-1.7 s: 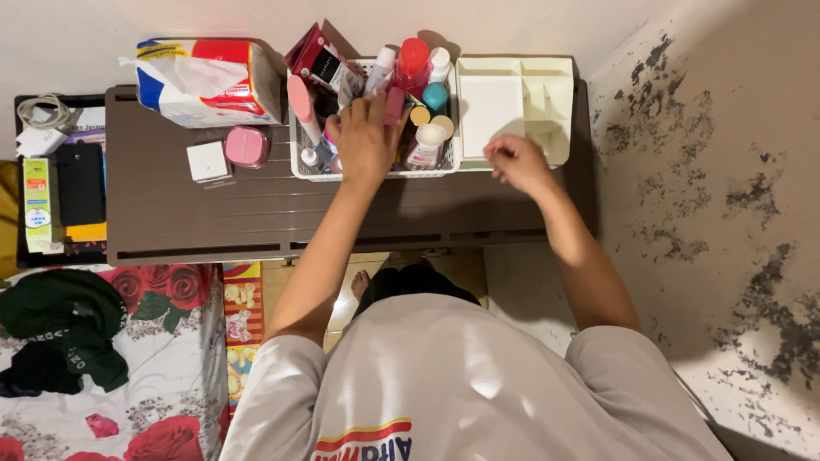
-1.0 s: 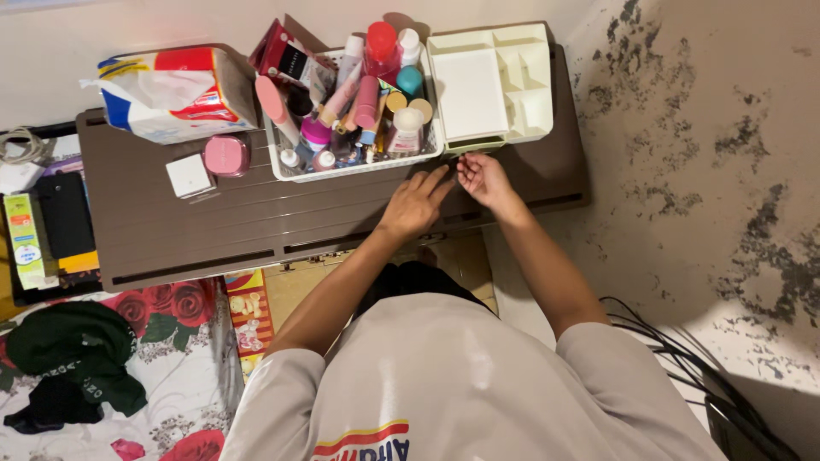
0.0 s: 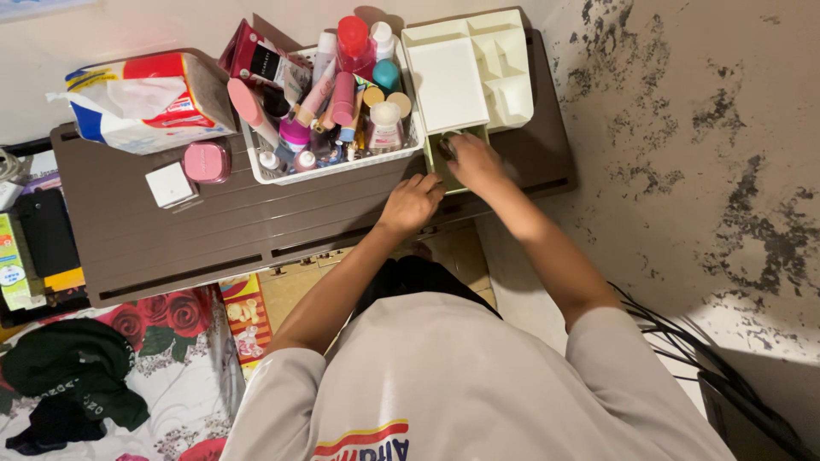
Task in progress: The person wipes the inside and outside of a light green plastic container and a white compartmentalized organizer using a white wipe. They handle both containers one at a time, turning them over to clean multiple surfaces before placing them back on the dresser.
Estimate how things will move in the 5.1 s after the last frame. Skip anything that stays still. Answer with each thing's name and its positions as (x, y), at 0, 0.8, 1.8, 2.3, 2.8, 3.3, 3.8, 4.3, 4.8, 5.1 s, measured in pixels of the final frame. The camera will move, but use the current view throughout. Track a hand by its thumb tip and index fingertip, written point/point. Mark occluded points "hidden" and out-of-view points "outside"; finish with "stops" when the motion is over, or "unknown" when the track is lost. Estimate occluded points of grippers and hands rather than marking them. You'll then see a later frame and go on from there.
light green plastic drawer: (457, 159) (457, 159) (457, 159) (457, 159) (457, 159) (457, 159) (469, 162) (470, 167) (491, 176) (405, 160)
silver metal wristwatch: (447, 147) (452, 151) (356, 196) (366, 187) stops
small thin metal tool: hidden hidden hidden (450, 155) (385, 176) stops
left hand: (437, 199)/(442, 191) (446, 178)/(437, 142) (379, 210)/(368, 209) (380, 205)/(375, 202) (374, 205)/(368, 202) (380, 198)/(369, 183) (432, 190)/(427, 177) (448, 191)/(439, 192) (459, 207)/(441, 205) (392, 200)/(372, 204)
right hand: (452, 161)/(453, 144) (445, 152)/(452, 147) (450, 158)/(452, 155) (448, 169)/(459, 164) (393, 198)/(399, 191) (388, 189)/(396, 178) (489, 158)/(505, 140) (497, 165)/(508, 159) (528, 173)/(540, 164) (452, 160)/(466, 150)

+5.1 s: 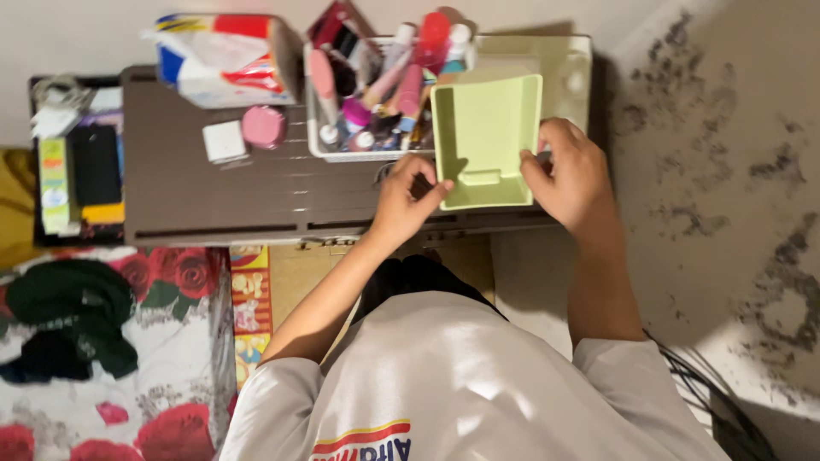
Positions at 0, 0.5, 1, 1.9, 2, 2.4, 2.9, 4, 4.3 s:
light green plastic drawer: (487, 141) (279, 155) (85, 190) (82, 185) (83, 183) (95, 172) (156, 144) (199, 138) (173, 126)
white wipe: hidden hidden hidden (146, 16) (138, 16) (154, 56) (149, 118) (216, 130) (222, 166)
red, white and blue tissue pack: (225, 60) (225, 60) (225, 60) (179, 70) (171, 70) (85, 62) stops
left hand: (448, 183)/(427, 183) (278, 186)/(256, 149) (113, 223)/(62, 216) (71, 223)/(107, 203) (72, 220)/(107, 201) (84, 206)/(96, 185) (138, 188)/(119, 151) (186, 175)/(149, 135) (159, 165)/(119, 125)
right hand: (524, 153)/(541, 146) (323, 163)/(333, 147) (217, 133)/(220, 118) outside outside (133, 30)/outside (130, 157)/(86, 127) (213, 182)/(212, 176) (237, 177)/(215, 175)

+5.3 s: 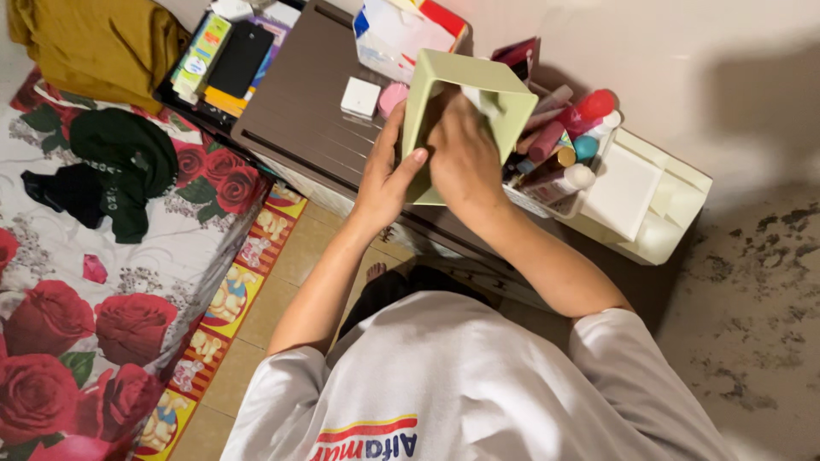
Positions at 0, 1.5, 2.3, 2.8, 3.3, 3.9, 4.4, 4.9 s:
light green plastic drawer: (466, 122) (359, 86) (351, 88) (352, 94) (350, 116) (374, 152) (375, 156) (342, 131)
white wipe: (474, 99) (331, 162) (397, 155) (406, 161) (443, 110) (364, 118) (403, 92) (412, 113)
left hand: (424, 153)/(402, 102) (316, 114)/(306, 65) (282, 91)/(322, 86) (319, 107)/(361, 105) (287, 88)/(329, 88) (330, 110)/(365, 119) (337, 116)/(361, 130) (312, 105)/(340, 121)
right hand: (436, 142)/(442, 126) (344, 161)/(337, 149) (370, 159)/(365, 145) (388, 151)/(389, 137) (441, 115)/(457, 96) (359, 131)/(355, 122) (402, 116)/(402, 105) (443, 102)/(446, 66)

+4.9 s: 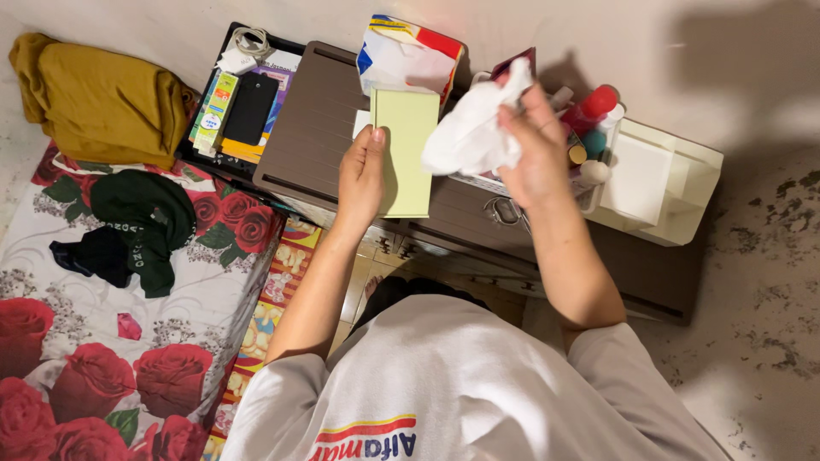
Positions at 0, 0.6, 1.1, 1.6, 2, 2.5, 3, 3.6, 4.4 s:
light green plastic drawer: (405, 151) (422, 169) (426, 146) (453, 151) (430, 183) (411, 163) (417, 172) (426, 181) (399, 164)
white wipe: (474, 125) (428, 137) (426, 162) (427, 172) (460, 138) (474, 126) (477, 130) (386, 158) (436, 220)
left hand: (379, 130)/(399, 142) (394, 143)/(420, 149) (398, 153)/(415, 138) (409, 176)/(423, 166) (371, 153)/(379, 183) (343, 132)/(365, 157) (342, 118)/(375, 130) (356, 124)/(386, 120) (323, 118)/(354, 123)
right hand: (505, 111)/(503, 79) (443, 148)/(427, 116) (443, 159)/(421, 144) (457, 178)/(432, 164) (473, 149)/(457, 130) (499, 141)/(477, 112) (494, 140)/(482, 116) (407, 167)/(382, 147) (455, 211)/(429, 208)

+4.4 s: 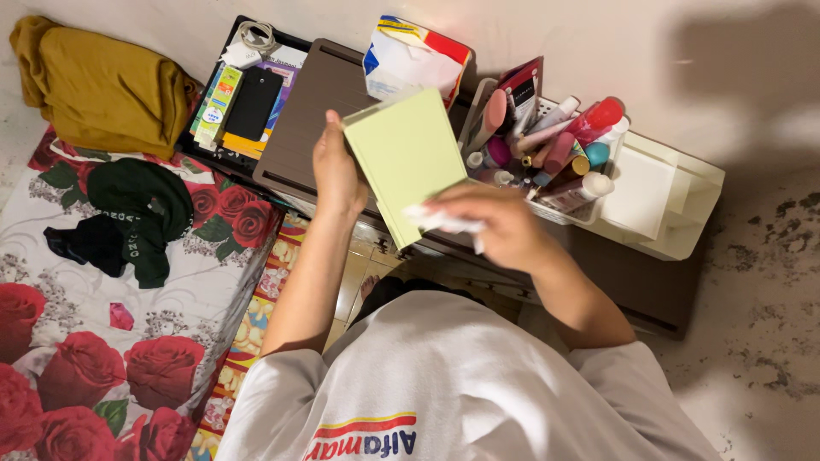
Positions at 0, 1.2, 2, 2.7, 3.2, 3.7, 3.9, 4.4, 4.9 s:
light green plastic drawer: (405, 164) (419, 183) (430, 212) (425, 201) (424, 186) (382, 209) (400, 212) (371, 156) (375, 136)
white wipe: (442, 222) (415, 177) (423, 164) (452, 144) (413, 166) (475, 171) (423, 162) (439, 185) (397, 182)
left hand: (331, 116)/(361, 121) (388, 135)/(393, 137) (410, 147)/(423, 148) (381, 125)/(398, 139) (367, 112)/(392, 124) (346, 116)/(352, 145) (374, 121)/(383, 143) (327, 110)/(364, 100) (344, 123)/(370, 109)
right hand: (461, 213)/(436, 209) (430, 190)/(416, 179) (447, 174)/(431, 164) (475, 154)/(461, 143) (437, 181)/(418, 172) (483, 175)/(478, 158) (453, 167)/(438, 155) (464, 191)/(448, 185) (402, 194)/(393, 185)

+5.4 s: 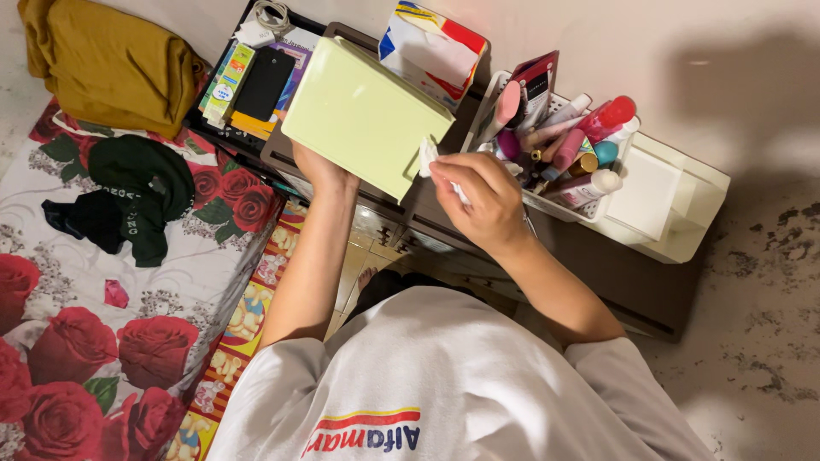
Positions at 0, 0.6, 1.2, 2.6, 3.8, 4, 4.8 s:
light green plastic drawer: (366, 118) (369, 124) (374, 118) (424, 162) (428, 178) (432, 175) (431, 188)
white wipe: (432, 161) (424, 189) (439, 198) (444, 144) (451, 141) (415, 193) (407, 199)
left hand: (284, 112)/(316, 92) (284, 110)/(318, 89) (280, 105)/(316, 87) (395, 126)/(423, 120) (399, 131)/(438, 135) (400, 131)/(438, 134) (395, 127)/(452, 154)
right hand: (440, 175)/(441, 170) (410, 180)/(429, 179) (439, 192)/(456, 175) (452, 147)/(447, 129) (443, 157)/(440, 144) (412, 205)/(402, 193) (413, 200)/(406, 192)

